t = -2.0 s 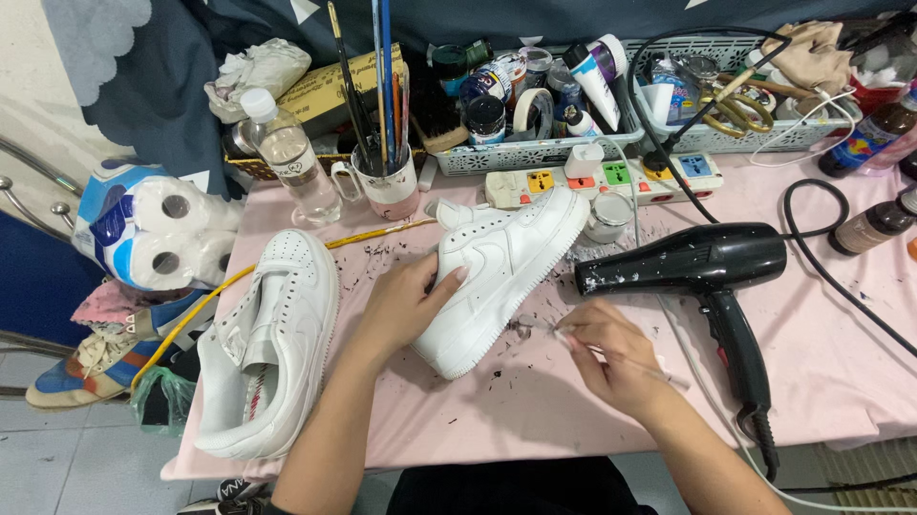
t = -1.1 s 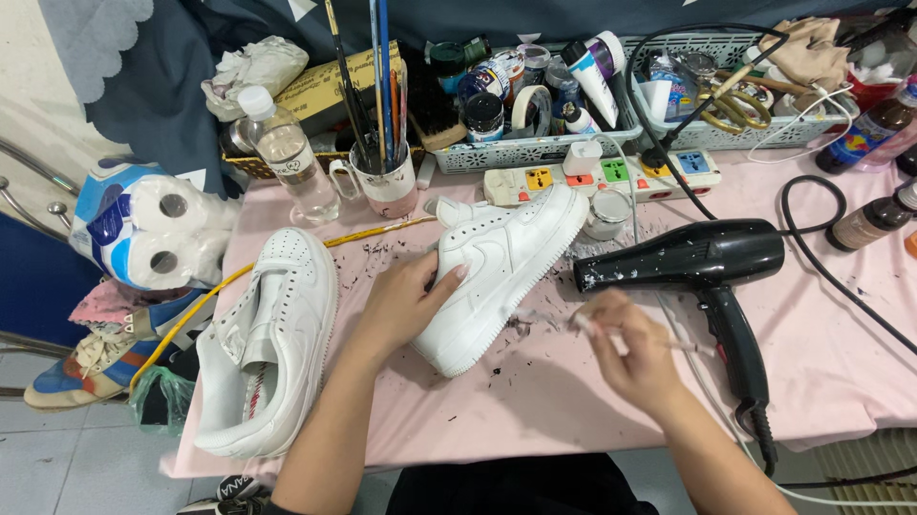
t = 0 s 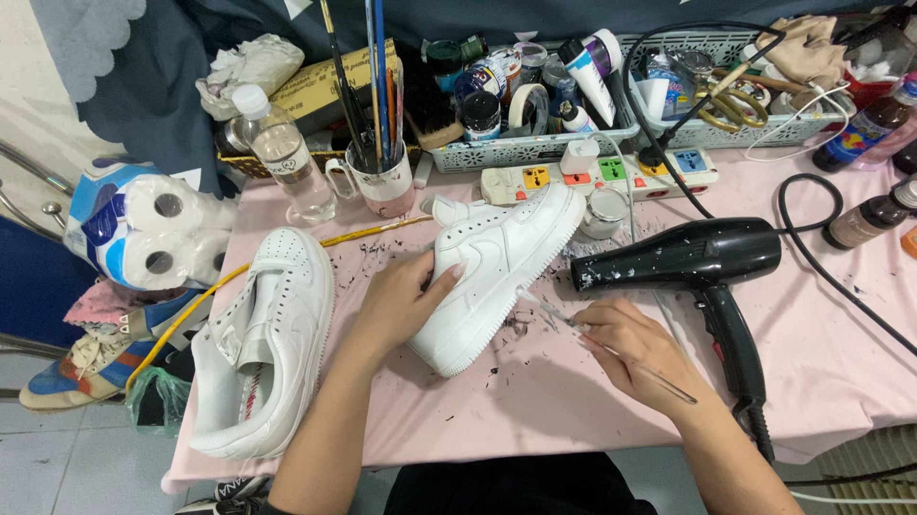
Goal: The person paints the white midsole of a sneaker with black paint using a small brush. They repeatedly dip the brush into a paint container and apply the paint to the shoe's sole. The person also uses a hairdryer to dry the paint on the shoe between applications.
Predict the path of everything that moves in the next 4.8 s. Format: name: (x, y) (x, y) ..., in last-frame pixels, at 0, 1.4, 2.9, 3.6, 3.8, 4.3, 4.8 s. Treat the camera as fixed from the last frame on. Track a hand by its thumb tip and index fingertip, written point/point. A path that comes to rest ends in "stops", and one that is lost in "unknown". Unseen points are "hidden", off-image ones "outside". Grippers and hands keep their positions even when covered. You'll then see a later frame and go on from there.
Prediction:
white sneaker painting brush, thin with a silver handle: (605, 345) (648, 319) (625, 326) (642, 308) (647, 306) (652, 303) (631, 305)
right hand: (583, 345)/(599, 336) (615, 301)/(631, 308) (602, 320)/(620, 317) (618, 305)/(632, 300) (620, 301)/(633, 295) (635, 282)/(644, 298) (623, 293)/(638, 312)

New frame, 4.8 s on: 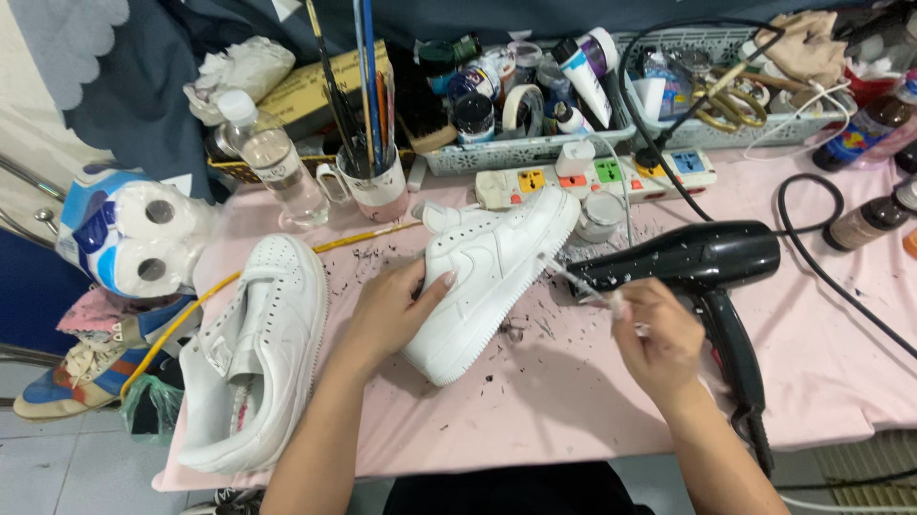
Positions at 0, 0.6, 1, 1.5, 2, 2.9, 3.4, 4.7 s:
white sneaker painting brush, thin with a silver handle: (623, 312) (634, 332) (638, 297) (649, 269) (662, 271) (633, 269) (623, 300) (631, 292)
right hand: (616, 300)/(631, 319) (602, 310)/(622, 320) (617, 284)/(629, 293) (627, 254)/(636, 262) (638, 257)/(642, 263) (615, 270)/(621, 269) (600, 297)/(612, 299) (604, 279)/(621, 281)

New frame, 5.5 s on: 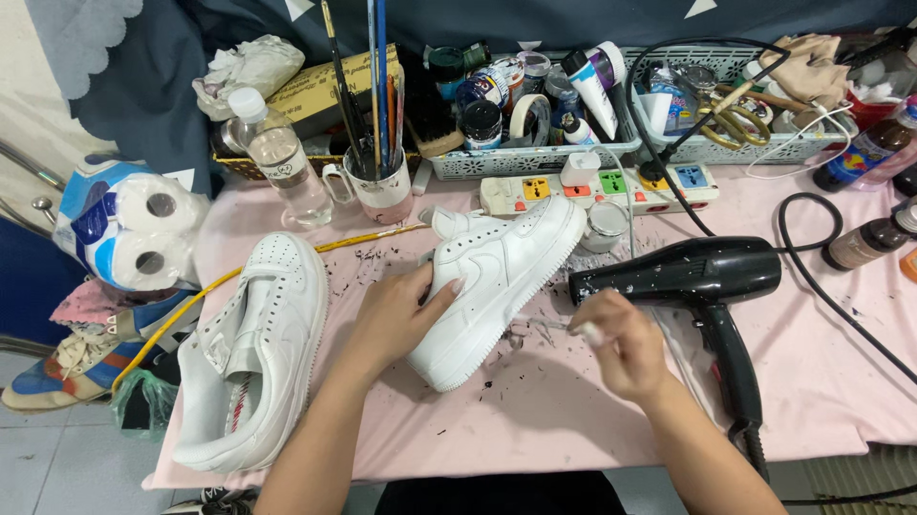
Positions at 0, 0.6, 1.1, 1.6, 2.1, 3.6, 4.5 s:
white sneaker: (494, 289) (494, 289) (489, 290) (491, 290) (484, 289) (501, 296) (462, 269)
white sneaker painting brush, thin with a silver handle: (595, 333) (606, 366) (660, 296) (638, 266) (634, 287) (758, 244) (539, 228)
left hand: (456, 285)/(442, 285) (458, 286)/(438, 288) (455, 287)/(445, 280) (453, 288)/(442, 283) (449, 286)/(439, 280) (471, 298)/(447, 303) (442, 312)/(437, 280)
right hand: (590, 328)/(602, 334) (574, 340)/(583, 350) (642, 272)/(653, 279) (624, 253)/(627, 263) (608, 275)/(622, 288) (763, 228)/(746, 233) (562, 296)/(548, 244)

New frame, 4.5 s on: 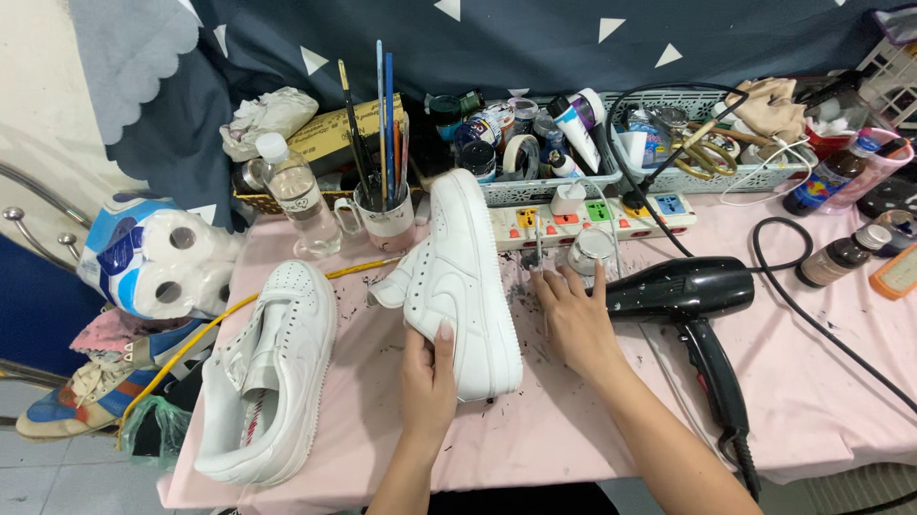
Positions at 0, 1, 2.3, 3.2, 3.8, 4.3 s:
white sneaker: (461, 289) (468, 300) stops
black hair dryer: (678, 292) (678, 292) (620, 315) (615, 300) (627, 298) (623, 316)
left hand: (444, 328)/(439, 300) (450, 331)/(447, 309) (456, 331)/(456, 308) stops
right hand: (554, 315)/(540, 267) (660, 340)/(699, 294) (697, 369)/(709, 329) (688, 356)/(699, 311) (693, 357)/(701, 308) (695, 367)/(705, 317)

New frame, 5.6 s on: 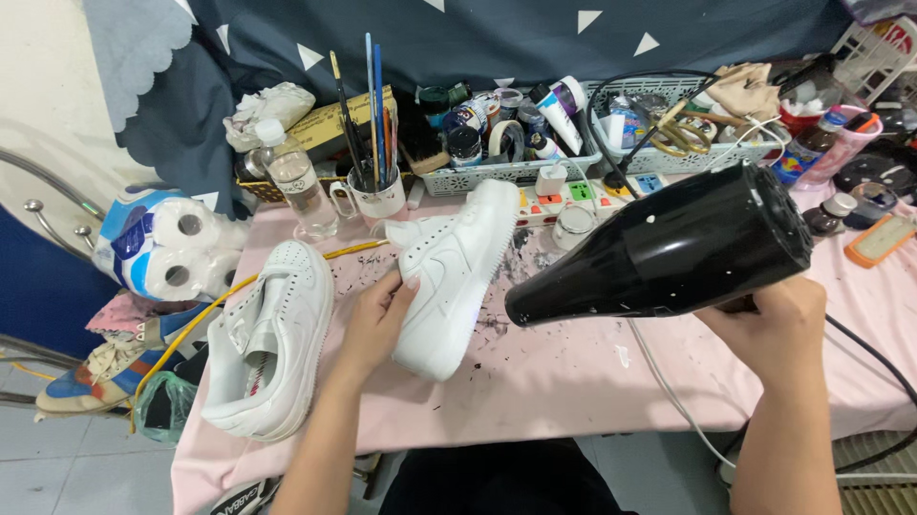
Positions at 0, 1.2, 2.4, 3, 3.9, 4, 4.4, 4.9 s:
black hair dryer: (681, 250) (670, 252) (663, 276) (648, 326) (639, 336) (622, 350) (614, 357) (618, 350)
left hand: (414, 283)/(421, 280) (409, 278)/(412, 289) (410, 281)/(411, 294) (408, 279)/(409, 294) (408, 278)/(403, 294) (408, 276)/(406, 292) (404, 278)/(413, 278) (400, 280)/(410, 282)
right hand: (694, 293)/(718, 284) (673, 287)/(694, 274) (674, 289)/(701, 265) (681, 298)/(712, 274) (667, 304)/(697, 281) (656, 308)/(682, 285) (645, 315)/(670, 293) (650, 310)/(677, 288)

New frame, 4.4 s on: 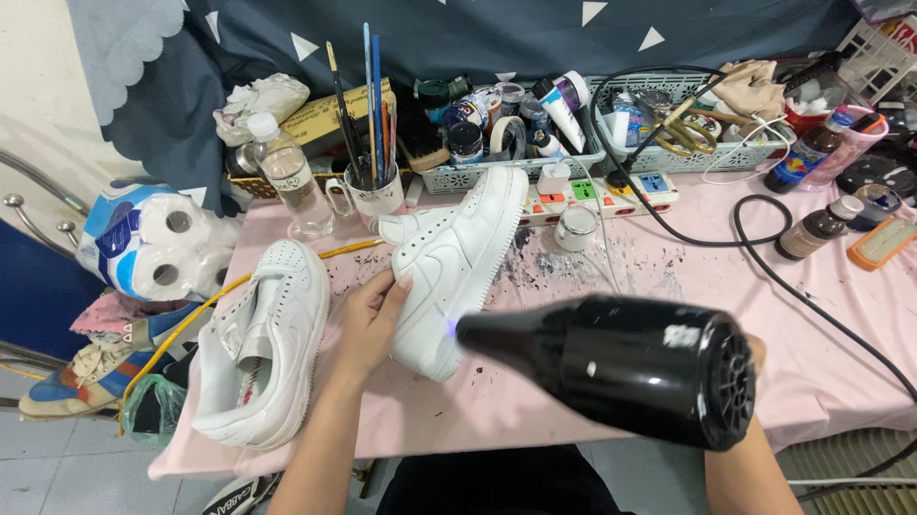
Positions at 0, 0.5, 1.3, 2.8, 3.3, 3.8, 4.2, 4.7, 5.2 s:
white sneaker: (450, 270) (448, 271) (446, 278) (454, 292) (456, 288) (435, 284) stops
black hair dryer: (623, 365) (628, 358) (697, 321) (756, 261) (682, 292) (622, 223) (608, 187) (647, 171) (648, 194)
left hand: (405, 282)/(414, 281) (401, 284)/(411, 285) (398, 292)/(405, 295) (400, 311)/(398, 304) (402, 302)/(401, 295) (392, 295)/(392, 287) (390, 290)/(391, 289) stops
right hand: (655, 322)/(683, 299) (660, 316)/(690, 295) (697, 288)/(736, 269) (737, 275)/(793, 248) (700, 304)/(725, 278) (638, 270)/(660, 253) (643, 244)/(659, 210) (669, 234)/(691, 208) (654, 250)/(678, 229)

